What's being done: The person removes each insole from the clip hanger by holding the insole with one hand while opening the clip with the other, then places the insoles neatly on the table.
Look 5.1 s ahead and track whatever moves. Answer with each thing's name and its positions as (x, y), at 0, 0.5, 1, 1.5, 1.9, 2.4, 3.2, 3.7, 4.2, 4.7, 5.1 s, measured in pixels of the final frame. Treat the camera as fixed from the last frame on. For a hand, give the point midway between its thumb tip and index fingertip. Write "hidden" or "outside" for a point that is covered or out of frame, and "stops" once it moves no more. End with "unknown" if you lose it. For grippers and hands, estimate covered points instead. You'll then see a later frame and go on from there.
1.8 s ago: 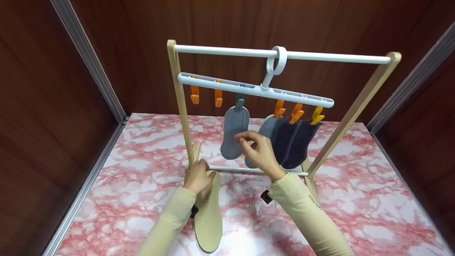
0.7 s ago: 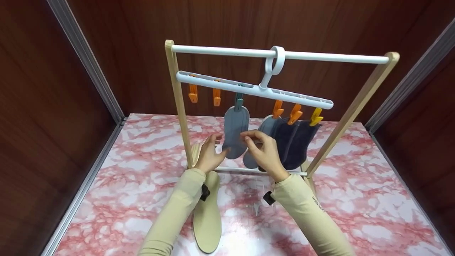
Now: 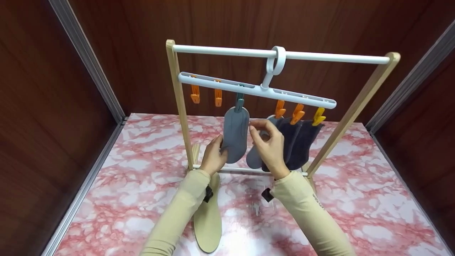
blue-gray insole: (235, 134) (236, 136) (236, 137) (237, 138) (237, 138) (237, 139) (238, 146) (233, 154) (229, 158) (227, 164) (229, 174)
left hand: (230, 141) (231, 142) (231, 142) (229, 141) (230, 142) (231, 143) (231, 151) (228, 160) (226, 167) (224, 173) (229, 181)
right hand: (254, 124) (252, 113) (249, 104) (246, 102) (246, 102) (246, 101) (247, 100) (245, 100) (245, 98) (245, 102) (247, 108)

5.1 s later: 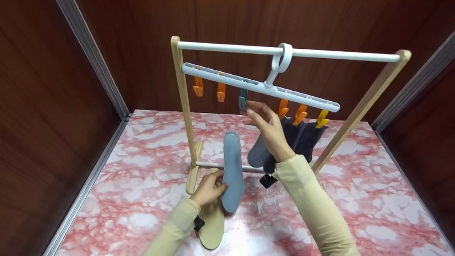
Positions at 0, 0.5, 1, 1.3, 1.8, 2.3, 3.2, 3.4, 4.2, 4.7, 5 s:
blue-gray insole: (232, 172) (237, 186) (242, 197) (242, 201) (243, 206) (243, 208) stops
left hand: (232, 179) (235, 192) (239, 203) (240, 206) (240, 211) (241, 211) (236, 201) (236, 201) (244, 181) (250, 163) (253, 158)
right hand: (251, 106) (254, 121) (258, 132) (259, 135) (263, 138) (264, 139) (265, 136) (266, 136) (268, 135) stops

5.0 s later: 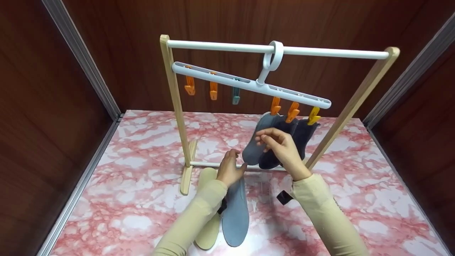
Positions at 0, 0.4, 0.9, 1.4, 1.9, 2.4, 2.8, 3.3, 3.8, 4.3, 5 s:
blue-gray insole: (255, 144) (256, 144) (257, 145) (258, 143) (259, 143) (259, 144) (260, 145) (260, 145) (259, 147) (259, 151) (256, 163)
left hand: (247, 157) (250, 154) (249, 153) (248, 154) (248, 155) (249, 155) (250, 156) (250, 157) (249, 159) (249, 163) (245, 174)
right hand: (263, 133) (263, 133) (264, 133) (272, 126) (283, 117) (282, 109) (278, 104) stops

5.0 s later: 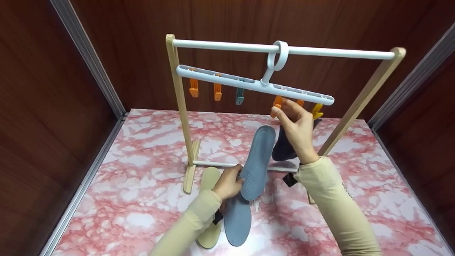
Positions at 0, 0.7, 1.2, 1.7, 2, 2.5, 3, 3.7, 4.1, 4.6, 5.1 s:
blue-gray insole: (258, 163) (252, 170) (248, 183) (241, 197) (240, 201) (240, 204) (239, 204) (243, 209) stops
left hand: (248, 174) (244, 185) (241, 197) (235, 208) (234, 212) (232, 215) (231, 208) (230, 204) (238, 188) (252, 174) (258, 164)
right hand: (280, 103) (279, 107) (278, 111) (280, 112) (281, 112) (282, 113) (284, 114) (288, 116) (290, 116) (294, 117) (299, 118)

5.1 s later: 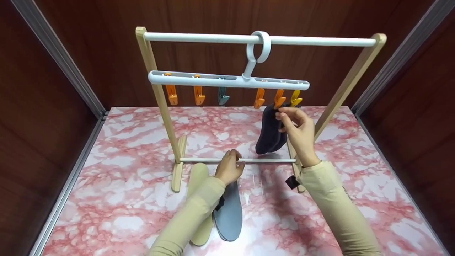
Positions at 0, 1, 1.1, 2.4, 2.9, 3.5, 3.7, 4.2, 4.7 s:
black insole: (269, 130) (269, 130) (269, 130) (273, 136) (272, 140) (272, 143) (273, 144) (273, 148) (271, 158)
left hand: (246, 158) (258, 144) (259, 143) (264, 143) (263, 147) (264, 151) (265, 153) (266, 159) (262, 168)
right hand: (283, 110) (289, 110) (289, 110) (292, 104) (286, 100) stops

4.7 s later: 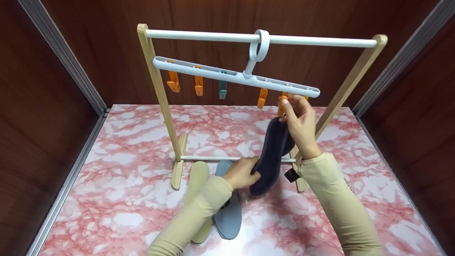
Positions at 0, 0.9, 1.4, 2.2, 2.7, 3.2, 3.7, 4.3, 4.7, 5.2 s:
black insole: (271, 156) (264, 186) (263, 196) (260, 205) stops
left hand: (262, 167) (258, 193) (256, 202) (255, 207) (255, 208) (257, 200) (258, 206) (268, 169) (272, 148) (282, 142)
right hand: (287, 98) (286, 101) (286, 101) (287, 103) (287, 105) (290, 106) (291, 109) (294, 109) (298, 112) (308, 113)

